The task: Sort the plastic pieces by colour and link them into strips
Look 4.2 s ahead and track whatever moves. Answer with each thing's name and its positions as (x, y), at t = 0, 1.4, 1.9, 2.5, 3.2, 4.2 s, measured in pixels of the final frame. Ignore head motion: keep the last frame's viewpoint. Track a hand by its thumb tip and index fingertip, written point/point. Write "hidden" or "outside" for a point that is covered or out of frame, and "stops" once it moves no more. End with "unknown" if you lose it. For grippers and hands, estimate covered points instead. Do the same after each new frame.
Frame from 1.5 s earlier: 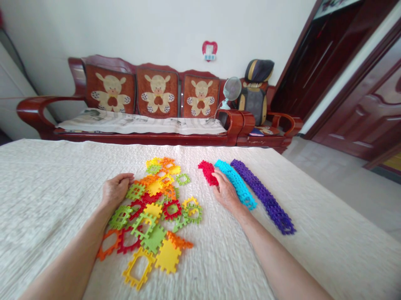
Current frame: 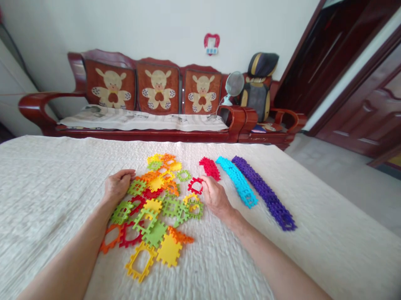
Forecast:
red plastic piece with round hole: (196, 186) (216, 178) stops
left hand: (130, 176)/(135, 172) (130, 176)/(135, 173) (130, 176)/(136, 172) (127, 175)/(134, 170) (141, 191)/(140, 182) (148, 200)/(154, 194)
right hand: (204, 184)/(198, 180) (218, 183)/(213, 170) (212, 182)/(205, 173) (207, 194)/(196, 191) (210, 195)/(202, 191) (207, 193)/(201, 190)

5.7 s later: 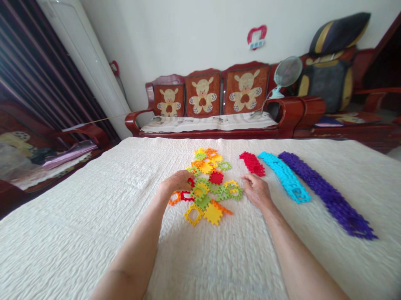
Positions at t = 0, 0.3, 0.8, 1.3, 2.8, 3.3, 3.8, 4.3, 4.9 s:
red plastic frame piece: (190, 182) (189, 171) (218, 179) stops
red plastic frame piece: (187, 196) (187, 196) (187, 196) (187, 196) (207, 176) (218, 178) stops
bunch of yellow, orange and green plastic pieces: (207, 158) (207, 158) (207, 158) (207, 158) (207, 158) (207, 158) (207, 158) (210, 161) (198, 167)
left hand: (190, 188)/(194, 182) (193, 175)/(194, 168) (202, 170)/(202, 160) (187, 194)/(188, 189) (207, 176)/(205, 175) (209, 176)/(209, 171) (202, 165)/(205, 162) (221, 154)/(214, 148) (209, 162)/(204, 162)

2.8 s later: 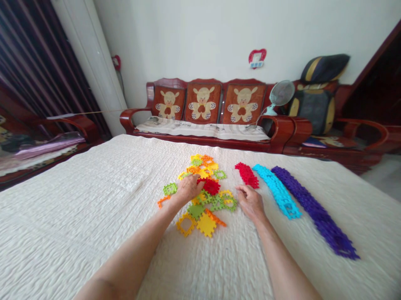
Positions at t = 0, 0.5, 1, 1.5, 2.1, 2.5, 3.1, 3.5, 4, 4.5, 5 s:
red plastic frame piece: (202, 183) (214, 186) (214, 186) (214, 186) (214, 186) (214, 186) (214, 186) (214, 186) (214, 186) (226, 185) (249, 196)
bunch of yellow, orange and green plastic pieces: (203, 165) (203, 165) (203, 165) (205, 168) (193, 173) (191, 171) (184, 171) (190, 174) (195, 175) stops
left hand: (202, 183)/(200, 182) (204, 184)/(205, 179) (198, 172)/(201, 169) (218, 162)/(211, 155) (205, 169)/(200, 169) (221, 180)/(224, 174) (182, 159)/(182, 163) (193, 163)/(193, 163) (196, 164)/(197, 163) stops
right hand: (241, 192)/(235, 189) (240, 192)/(235, 190) (241, 192)/(235, 190) (242, 193)/(236, 190) (241, 192)/(235, 190) (242, 192)/(235, 190) (241, 192)/(236, 189) (240, 192)/(236, 189) (223, 193)/(224, 184) (224, 193)/(226, 180) (251, 204)/(248, 189)

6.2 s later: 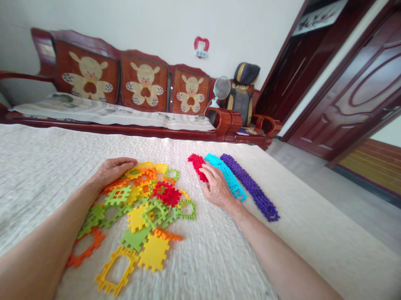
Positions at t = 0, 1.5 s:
solid red plastic piece: (171, 197) (183, 185)
right hand: (209, 183)/(200, 170) (188, 194)/(184, 178)

